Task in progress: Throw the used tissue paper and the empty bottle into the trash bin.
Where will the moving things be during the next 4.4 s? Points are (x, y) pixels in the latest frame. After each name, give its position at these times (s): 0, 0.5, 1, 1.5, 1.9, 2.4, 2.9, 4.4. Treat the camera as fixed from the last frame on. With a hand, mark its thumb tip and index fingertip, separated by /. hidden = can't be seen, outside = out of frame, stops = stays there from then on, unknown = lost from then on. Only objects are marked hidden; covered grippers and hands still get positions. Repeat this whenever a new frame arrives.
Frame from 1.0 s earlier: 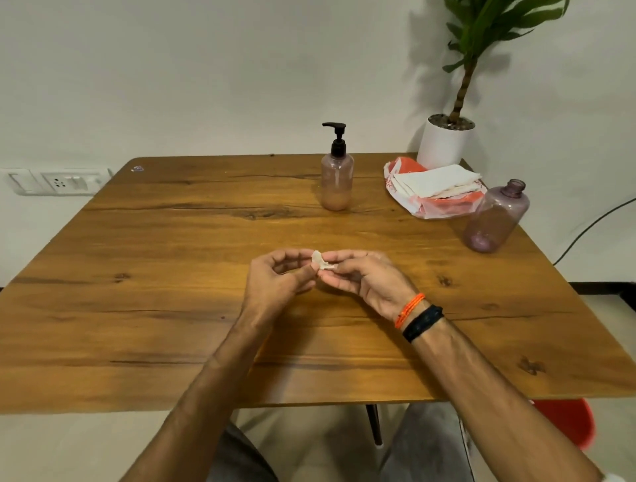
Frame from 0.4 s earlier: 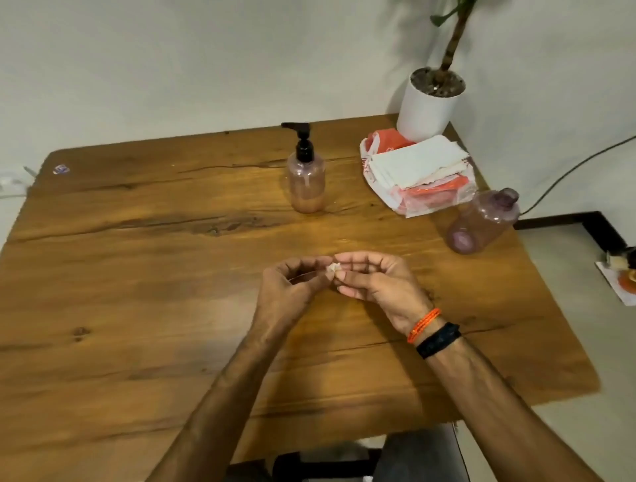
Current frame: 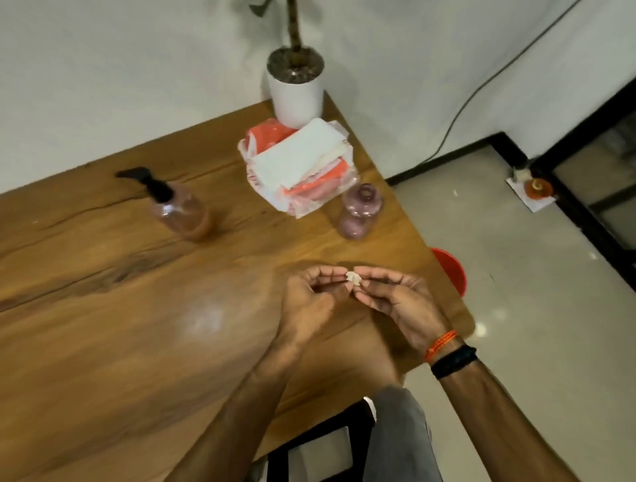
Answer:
crumpled white tissue: (353, 278) (505, 246) (475, 263) hidden hidden hidden hidden hidden
empty purple bottle without cap: (360, 211) (360, 211) (360, 211) (360, 211) (360, 211) (360, 211) (379, 205) (478, 249)
left hand: (351, 289)/(346, 276) (504, 254)/(507, 242) (481, 268)/(467, 261) (492, 257)/(485, 255) (466, 231)/(455, 219) (351, 239)/(339, 231) (394, 206)/(381, 189) (467, 226)/(459, 218)
right hand: (363, 287)/(355, 273) (511, 258)/(506, 241) (477, 275)/(473, 260) (491, 267)/(488, 257) (485, 241)/(478, 226) (371, 230)/(372, 202) (386, 222)/(387, 195) (490, 229)/(489, 212)

